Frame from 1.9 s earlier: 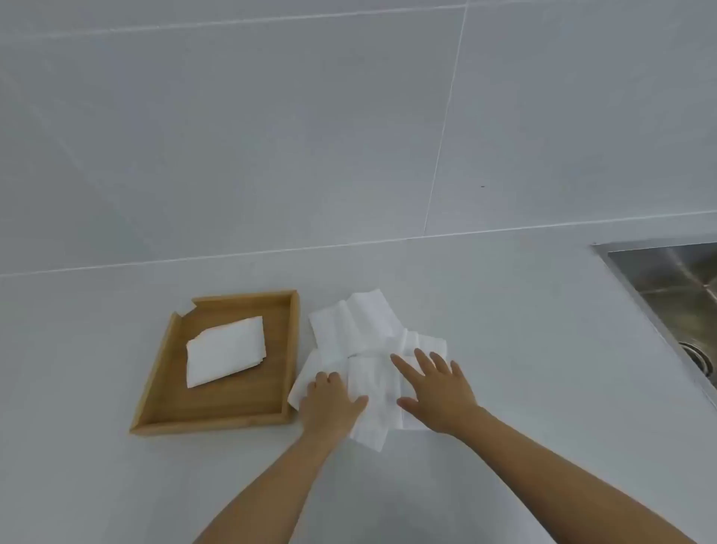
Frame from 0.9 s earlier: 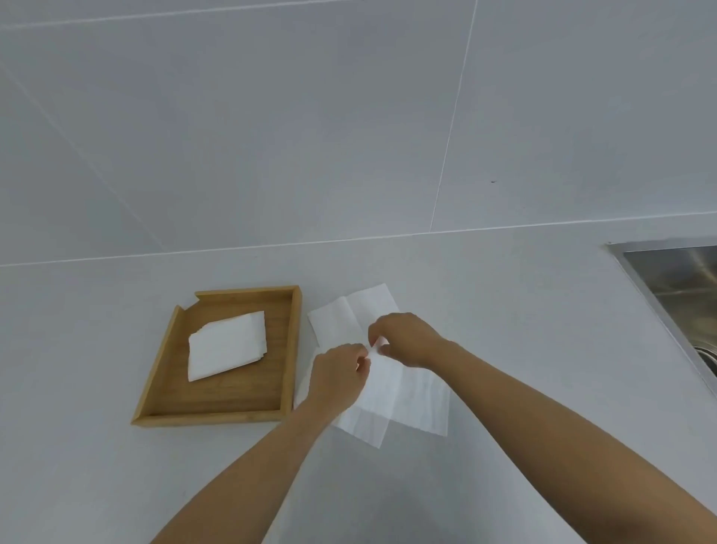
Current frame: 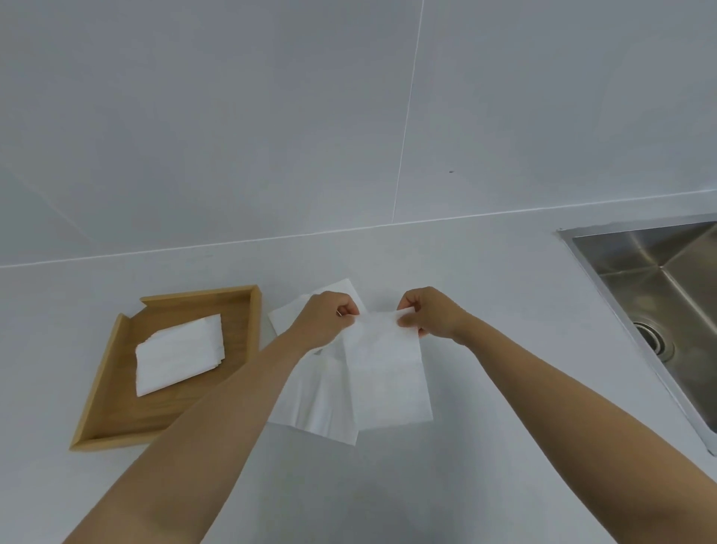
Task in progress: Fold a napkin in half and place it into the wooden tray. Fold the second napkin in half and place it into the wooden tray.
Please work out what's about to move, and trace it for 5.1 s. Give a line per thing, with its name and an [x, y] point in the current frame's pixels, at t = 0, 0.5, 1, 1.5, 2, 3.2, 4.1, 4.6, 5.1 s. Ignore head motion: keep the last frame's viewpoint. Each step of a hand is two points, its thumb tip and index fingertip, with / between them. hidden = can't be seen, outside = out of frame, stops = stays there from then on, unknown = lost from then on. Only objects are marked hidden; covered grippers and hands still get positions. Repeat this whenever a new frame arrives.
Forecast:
white paper napkin: [387, 370] [392, 386] [391, 387] [392, 389] [301, 347] [175, 351] [166, 342] stops
white paper napkin: [308, 305] [308, 305] [308, 305] [308, 305] [308, 305] [308, 305] [308, 305] [334, 317] [317, 310]
left hand: [349, 314]/[354, 316] [369, 372]/[369, 376] [363, 358]/[356, 346] [359, 364]/[363, 364] [276, 325]/[269, 311] [146, 343]/[135, 323] [314, 287]/[336, 275] [336, 285]/[351, 284] [332, 275]/[334, 279]
right hand: [404, 322]/[405, 322] [413, 369]/[408, 367] [404, 368]/[400, 341] [407, 365]/[414, 359] [331, 319]/[335, 309] [214, 328]/[210, 320] [360, 310]/[373, 293] [360, 315]/[363, 313] [359, 294]/[355, 291]

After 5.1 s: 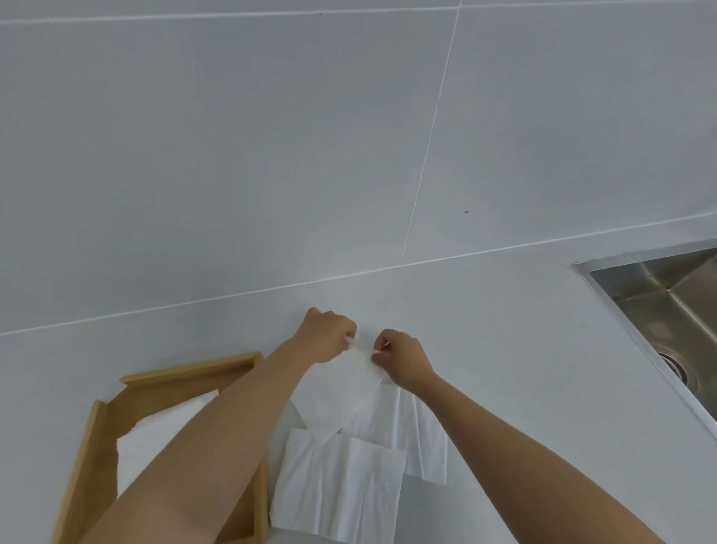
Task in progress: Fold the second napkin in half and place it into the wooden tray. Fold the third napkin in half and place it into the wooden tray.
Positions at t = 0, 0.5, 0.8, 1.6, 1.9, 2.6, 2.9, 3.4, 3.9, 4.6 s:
white paper napkin: [337, 388] [329, 371] [325, 381] [326, 380] [323, 371] [187, 427] [161, 452] [172, 447] [167, 449] [167, 449]
left hand: [345, 334]/[347, 337] [308, 324]/[301, 341] [300, 370]/[302, 369] [309, 356]/[303, 348] [298, 352]/[298, 350] [151, 410]/[149, 403] [121, 440]/[122, 433] [118, 449]/[124, 427] [217, 405]/[200, 367] [362, 410]/[336, 393]
right hand: [379, 357]/[375, 355] [360, 336]/[357, 336] [353, 386]/[353, 378] [347, 363]/[348, 350] [350, 349]/[348, 348] [233, 395]/[221, 397] [202, 420]/[191, 413] [214, 417]/[195, 401] [240, 413]/[242, 369] [392, 392]/[392, 364]

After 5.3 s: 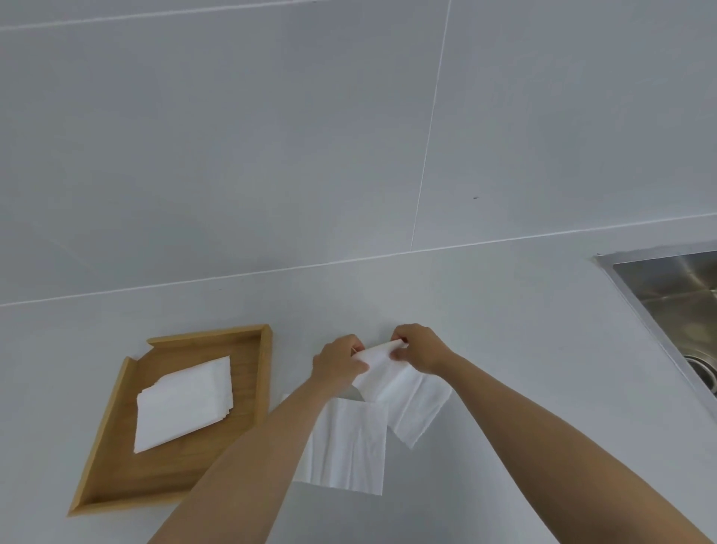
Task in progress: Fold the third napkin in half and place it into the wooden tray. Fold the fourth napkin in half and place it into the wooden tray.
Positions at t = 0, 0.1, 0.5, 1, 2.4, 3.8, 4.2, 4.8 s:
white paper napkin: [401, 389] [404, 383] [405, 346] [409, 356] [398, 359] [185, 401] stops
left hand: [364, 366]/[363, 356] [365, 363]/[363, 360] [374, 317]/[377, 318] [379, 347]/[383, 346] [373, 344]/[370, 339] [142, 393]/[146, 387] [150, 391]/[138, 373] [251, 389]/[250, 379]
right hand: [393, 352]/[397, 351] [401, 347]/[405, 347] [429, 324]/[429, 318] [440, 352]/[438, 351] [422, 341]/[426, 339] [222, 371]/[206, 374] [218, 378]/[215, 366] [289, 395]/[289, 366]

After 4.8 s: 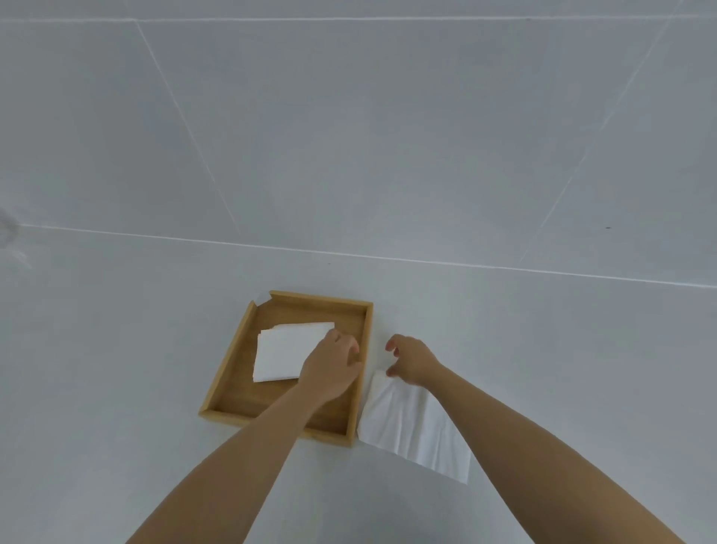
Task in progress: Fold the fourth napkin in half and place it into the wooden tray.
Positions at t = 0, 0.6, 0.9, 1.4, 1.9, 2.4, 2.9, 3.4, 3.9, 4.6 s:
white paper napkin: [418, 425] [420, 443] [441, 432] [448, 409] [449, 418] [446, 419] [440, 426] [390, 356] [293, 351] [297, 354]
left hand: [359, 355]/[357, 346] [382, 383]/[380, 362] [411, 400]/[401, 361] [424, 358]/[427, 361] [428, 380]/[429, 383] [434, 385]/[426, 369] [436, 397]/[433, 386] [373, 334]/[364, 319] [271, 337]/[274, 327] [270, 352]/[273, 330]
right hand: [385, 371]/[386, 346] [395, 387]/[396, 381] [432, 376]/[439, 371] [483, 373]/[477, 361] [491, 409]/[497, 402] [489, 404]/[498, 389] [477, 422]/[478, 410] [420, 342]/[428, 330] [317, 338]/[315, 331] [319, 358]/[317, 331]

